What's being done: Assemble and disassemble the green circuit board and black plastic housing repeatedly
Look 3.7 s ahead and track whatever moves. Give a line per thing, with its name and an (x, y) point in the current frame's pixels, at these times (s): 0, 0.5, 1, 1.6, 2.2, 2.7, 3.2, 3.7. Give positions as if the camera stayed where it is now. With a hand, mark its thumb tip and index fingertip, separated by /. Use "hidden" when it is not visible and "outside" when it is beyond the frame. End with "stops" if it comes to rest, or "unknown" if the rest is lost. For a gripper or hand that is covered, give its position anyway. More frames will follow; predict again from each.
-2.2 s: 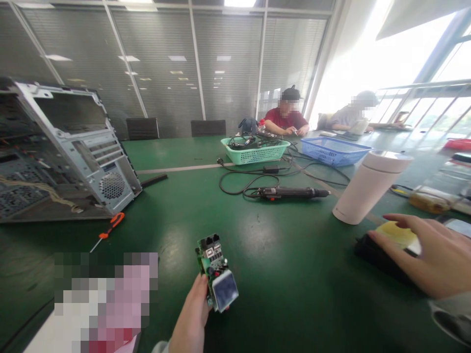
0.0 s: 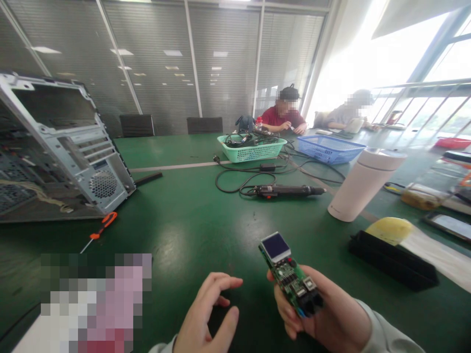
green circuit board with display: (289, 274) (397, 217) (402, 245) (391, 251) (355, 232) (261, 299) (256, 281) (266, 270)
black plastic housing: (392, 261) (392, 261) (392, 261) (388, 261) (356, 236) (262, 302) (260, 289) (268, 277)
left hand: (228, 306)/(243, 284) (229, 304)/(242, 285) (229, 301)/(241, 285) (228, 303)/(241, 286) (227, 301)/(241, 285) (234, 317)/(233, 267) (219, 290)/(235, 273) (220, 289)/(234, 274)
right hand: (288, 265)/(274, 285) (397, 224)/(400, 209) (401, 245)/(397, 236) (388, 254)/(384, 243) (355, 238)/(354, 222) (272, 312)/(256, 279) (260, 267)/(248, 303) (266, 263)/(255, 286)

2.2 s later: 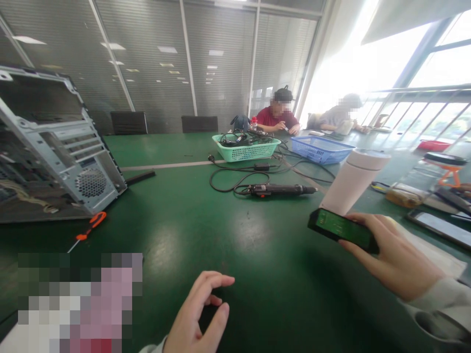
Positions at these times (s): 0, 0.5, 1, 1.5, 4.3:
green circuit board with display: (344, 229) (253, 298) (248, 279) (259, 268) (206, 268)
black plastic housing: (342, 232) (253, 300) (251, 287) (259, 275) (283, 263)
left hand: (219, 301)/(234, 284) (226, 316)/(226, 266) (211, 289)/(227, 272) (212, 288)/(227, 273) (194, 269)/(214, 263)
right hand: (343, 235)/(343, 220) (263, 310)/(248, 278) (253, 266)/(240, 302) (259, 261)/(247, 285) (286, 245)/(281, 236)

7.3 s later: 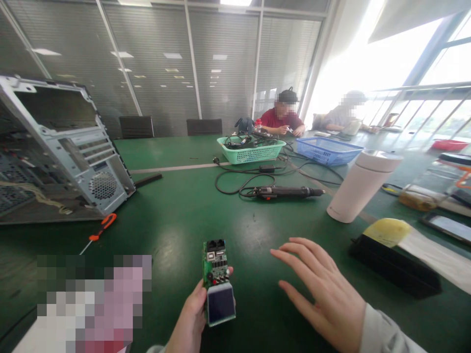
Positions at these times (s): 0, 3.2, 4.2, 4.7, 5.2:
green circuit board with display: (219, 281) (388, 250) (383, 249) (383, 251) (366, 250)
black plastic housing: (394, 266) (394, 266) (381, 265) (381, 264) (364, 255)
left hand: (206, 279)/(228, 273) (225, 303)/(237, 286) stops
right hand: (284, 277)/(271, 253) (382, 249)/(384, 244) (379, 250)/(381, 243) (378, 247)/(384, 241) (361, 252)/(367, 244)

